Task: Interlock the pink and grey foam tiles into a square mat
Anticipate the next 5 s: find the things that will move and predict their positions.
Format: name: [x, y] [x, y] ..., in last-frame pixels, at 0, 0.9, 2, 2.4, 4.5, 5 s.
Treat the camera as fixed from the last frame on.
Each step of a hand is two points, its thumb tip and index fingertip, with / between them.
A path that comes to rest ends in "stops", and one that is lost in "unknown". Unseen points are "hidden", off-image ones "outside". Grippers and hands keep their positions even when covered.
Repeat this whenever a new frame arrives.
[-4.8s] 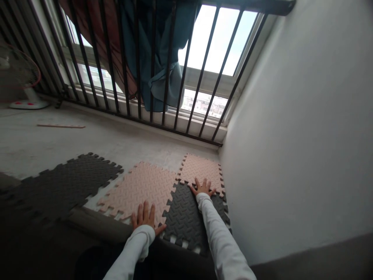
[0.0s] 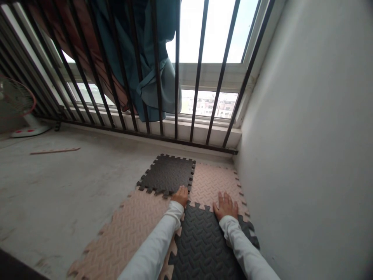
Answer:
left hand: [182, 194]/[186, 189] [185, 199]/[186, 192] [157, 197]/[151, 187] [154, 203]/[146, 189] [166, 229]/[159, 202] [165, 227]/[159, 203]

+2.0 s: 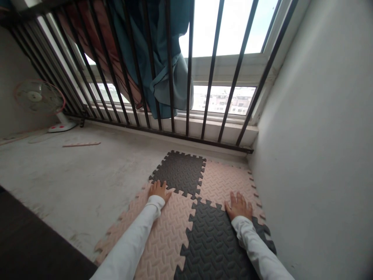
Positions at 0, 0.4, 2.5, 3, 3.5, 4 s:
left hand: [169, 192]/[164, 182] [166, 197]/[158, 184] [177, 222]/[171, 197] [177, 221]/[171, 197] [172, 250]/[175, 231] unknown

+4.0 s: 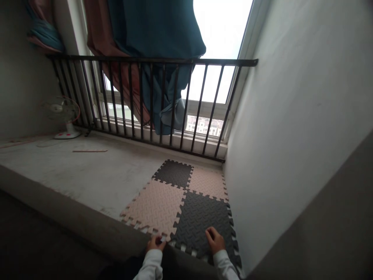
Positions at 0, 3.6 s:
pink foam tile: [207, 183] [216, 180]
right hand: [206, 229]/[206, 234] [196, 181]/[197, 168]

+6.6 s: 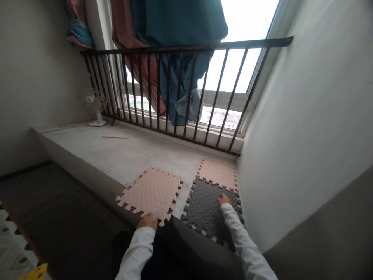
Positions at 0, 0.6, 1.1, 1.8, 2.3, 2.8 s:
pink foam tile: [218, 173] [217, 173] [209, 162] [156, 188] [154, 190] [152, 190]
right hand: [216, 198]/[217, 195] [217, 186]/[218, 185] [212, 164]/[212, 163] [173, 207]/[176, 199] [172, 211]/[171, 205] [169, 213]/[168, 207]

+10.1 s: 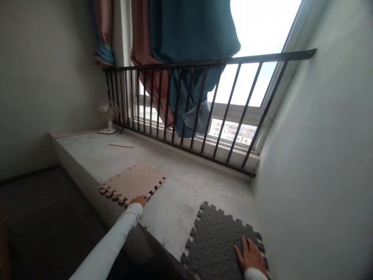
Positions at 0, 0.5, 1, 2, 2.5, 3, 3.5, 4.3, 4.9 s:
pink foam tile: hidden [139, 184] [139, 184] [139, 184] [139, 184] [139, 184] [139, 184] [143, 180] [152, 186]
pink foam tile: [134, 183] [159, 195] [177, 210] [174, 212] [175, 212] [181, 208] stops
left hand: [144, 201]/[147, 201] [166, 217]/[171, 212] [190, 252]/[197, 244] [184, 253]/[190, 252] [189, 256]/[192, 247] [198, 242]/[197, 228] [205, 222]/[202, 210] [151, 197]/[148, 196] [157, 203]/[156, 198]

